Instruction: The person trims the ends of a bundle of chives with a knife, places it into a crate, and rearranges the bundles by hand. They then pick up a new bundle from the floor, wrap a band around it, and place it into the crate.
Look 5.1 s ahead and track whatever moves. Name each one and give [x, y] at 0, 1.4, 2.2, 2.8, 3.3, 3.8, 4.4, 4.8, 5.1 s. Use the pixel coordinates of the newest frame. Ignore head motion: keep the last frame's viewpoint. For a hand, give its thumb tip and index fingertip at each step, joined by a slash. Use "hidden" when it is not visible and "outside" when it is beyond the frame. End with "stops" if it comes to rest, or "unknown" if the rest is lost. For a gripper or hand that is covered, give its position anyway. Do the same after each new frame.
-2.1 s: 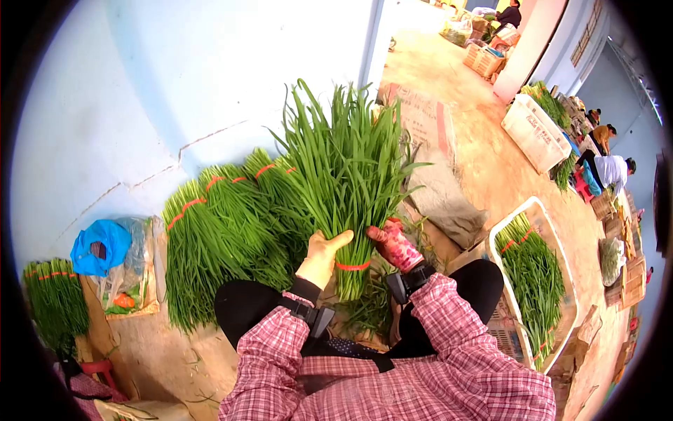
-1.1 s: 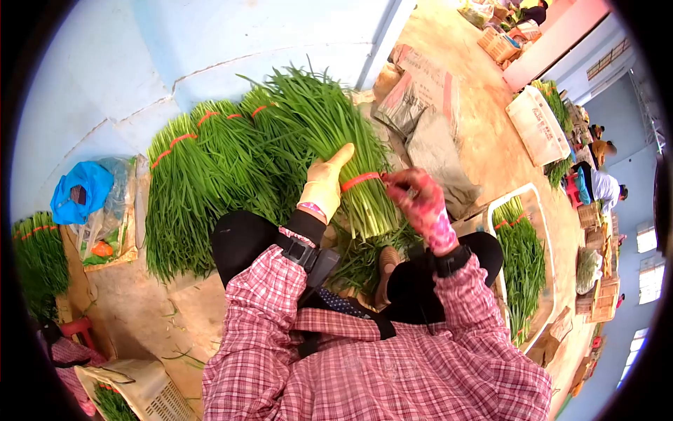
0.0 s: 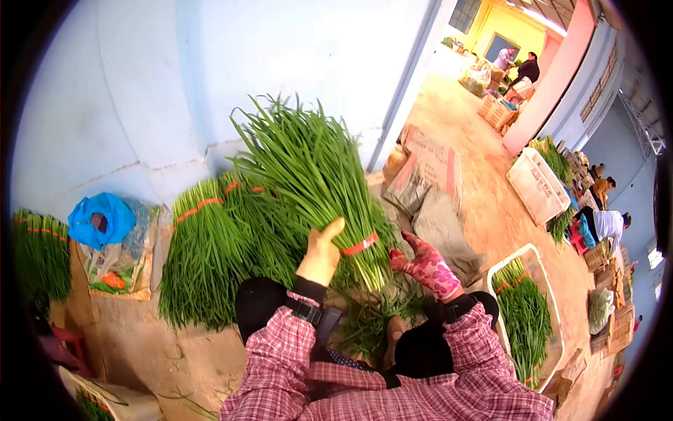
chive bundle with red band: [326, 189] [317, 209] [333, 210] [451, 211] [532, 281] [553, 285] [576, 257] [541, 294] [537, 320]
left hand: [343, 228]/[341, 214] [302, 209]/[318, 205] [325, 206]/[337, 204] [448, 241]/[443, 222] [450, 234]/[447, 228] [466, 240]/[463, 236] [473, 243]/[466, 240] [450, 246]/[441, 242] [446, 247]/[438, 243]
right hand: [387, 268]/[400, 234] [404, 239]/[410, 223] [392, 273]/[397, 265] [469, 276]/[462, 262] [541, 288]/[532, 284] [567, 292]/[556, 293] [585, 284]/[584, 279] [560, 321]/[561, 312] [547, 353]/[551, 349]

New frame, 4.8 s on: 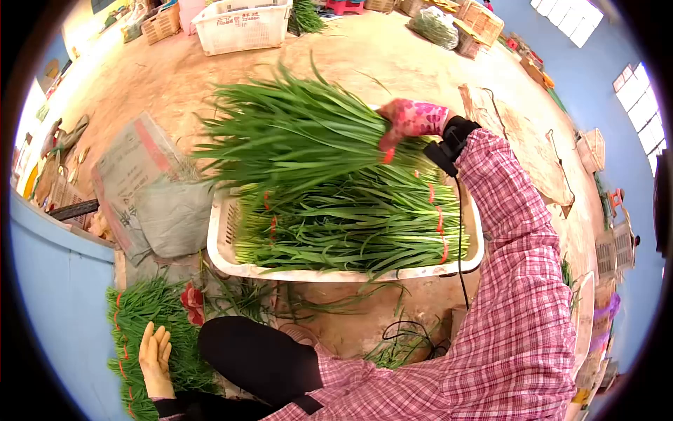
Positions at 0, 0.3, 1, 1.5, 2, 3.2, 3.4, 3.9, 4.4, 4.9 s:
chive bundle with red band: [321, 137] [368, 140] [375, 121] stops
chive bundle with red band: [149, 299] [149, 299] [149, 299] [149, 299] [156, 317] [142, 353] [137, 350] [143, 346] [154, 323] [149, 356]
left hand: [149, 338]/[150, 323] [151, 339]/[152, 326] [100, 403]/[93, 388] [128, 412]/[115, 395] [126, 410]/[114, 394] [164, 395]/[161, 388] [167, 394]/[160, 385] [164, 398]/[157, 382] [147, 398]/[160, 372] [135, 389]/[146, 369]
right hand: [386, 150]/[377, 131] [426, 166]/[427, 152] [248, 174]/[242, 163] [122, 319]/[120, 303] [132, 330]/[134, 316] [141, 392]/[130, 387] [128, 394]/[120, 396] [152, 382]/[141, 357] [165, 356]/[160, 355] [157, 360]/[155, 349]

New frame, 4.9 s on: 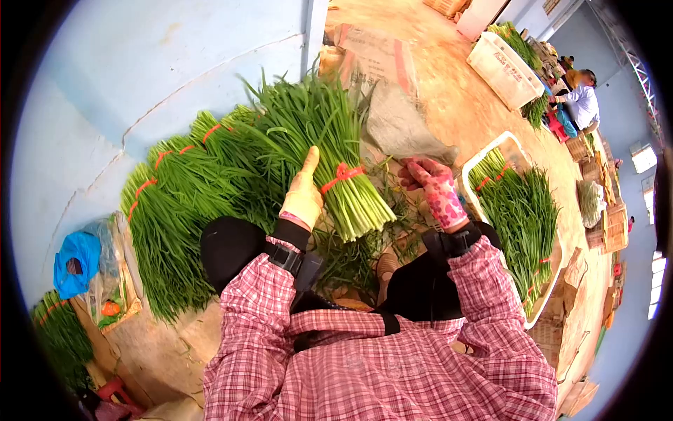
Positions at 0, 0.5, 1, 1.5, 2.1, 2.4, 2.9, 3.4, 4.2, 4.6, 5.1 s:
chive bundle with red band: [321, 153] [301, 152] [333, 127] [340, 136] [357, 154] [365, 144] [359, 154] [363, 152] [329, 140] [339, 126] [328, 133]
left hand: [315, 146]/[325, 153] [282, 149]/[310, 147] [325, 159]/[328, 159] [337, 163]/[337, 163] [346, 174]/[344, 171] [350, 178]/[347, 172] [347, 172]/[337, 174] [328, 159]/[324, 142] [329, 155]/[333, 162] [324, 160]/[313, 149] [351, 182]/[330, 162]
right hand: [409, 164]/[401, 159] [400, 181]/[399, 181] [356, 149]/[366, 143] [377, 101]/[372, 91] [317, 129]/[318, 126] [324, 124]/[322, 129] [426, 112]/[423, 113] [381, 174]/[370, 175] [367, 175]/[372, 152] [358, 158]/[371, 135] [347, 164]/[343, 153]

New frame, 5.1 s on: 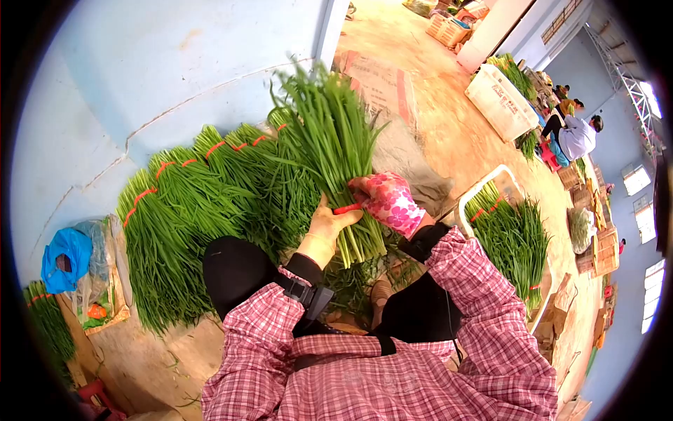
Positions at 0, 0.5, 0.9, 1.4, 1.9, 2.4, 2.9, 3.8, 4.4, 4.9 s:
chive bundle with red band: [336, 163] [349, 169] [352, 161] [349, 161] [346, 157] [339, 155] [325, 147] [272, 144] [258, 143] [259, 148]
left hand: [358, 213]/[337, 191] [361, 217]/[347, 201] [366, 217]/[345, 184] [357, 213]/[336, 195] [354, 210]/[347, 194] [355, 202]/[339, 185] [335, 188]/[334, 182] [321, 179]/[308, 167] [312, 175]/[297, 164] [308, 172]/[296, 168]
right hand: [357, 196]/[354, 185] [401, 159]/[398, 162] [367, 188]/[365, 182] [375, 188]/[375, 178] [374, 175]/[375, 173] [373, 214]/[385, 202] [370, 228]/[367, 224] [342, 213]/[348, 211] [342, 212]/[347, 211] [345, 214]/[352, 205]

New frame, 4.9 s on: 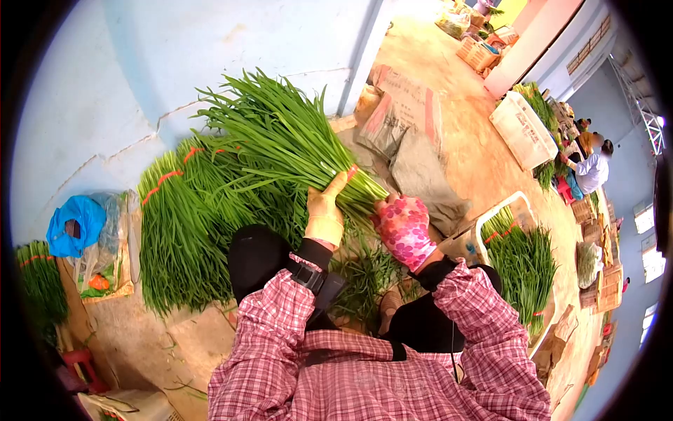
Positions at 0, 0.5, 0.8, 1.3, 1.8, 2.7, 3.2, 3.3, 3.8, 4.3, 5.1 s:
chive bundle with red band: [300, 145] [299, 142] [292, 135] [307, 121] [343, 127] [387, 163] [355, 153] [355, 150] [369, 174] [360, 154] [358, 158]
left hand: [344, 174]/[332, 169] [343, 174]/[330, 168] [336, 171]/[324, 164] [355, 182]/[345, 163] [372, 199]/[364, 180] [351, 183]/[377, 193] [371, 189]/[367, 191] [375, 191]/[365, 193] [373, 188]/[374, 188] [367, 186]/[361, 181] [360, 183]/[361, 183]
right hand: [374, 218]/[381, 210] [376, 227]/[379, 225] [399, 266]/[402, 261] [375, 179]/[376, 166] [355, 127]/[354, 123] [403, 214]/[391, 204] [404, 207]/[411, 193] [395, 202]/[407, 183] [419, 195]/[419, 185] [390, 253]/[383, 250] [389, 237]/[394, 229]

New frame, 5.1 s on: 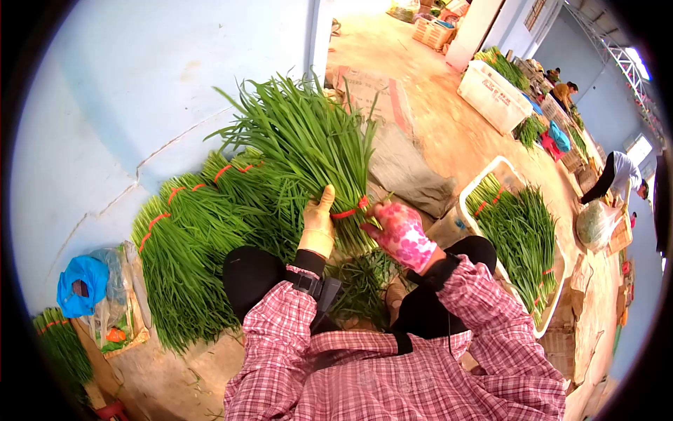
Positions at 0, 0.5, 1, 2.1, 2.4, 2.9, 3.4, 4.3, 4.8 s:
chive bundle with red band: [321, 163] [282, 159] [294, 164] [432, 149] [473, 144] [409, 187] [393, 172] [457, 154] [490, 218]
left hand: [328, 186]/[330, 186] [274, 176]/[284, 181] [290, 175]/[298, 179] [451, 183]/[423, 180] [474, 172]/[446, 138] [401, 209]/[389, 178] [379, 187]/[357, 170] [465, 160]/[459, 182] [493, 229]/[493, 240]
right hand: [366, 231]/[370, 222] [343, 248]/[341, 246] [369, 189]/[362, 191] [487, 103]/[481, 104] [459, 64]/[459, 75] [455, 79]/[454, 101] [454, 163]/[456, 184] [541, 305]/[533, 305] [563, 279]/[564, 276]

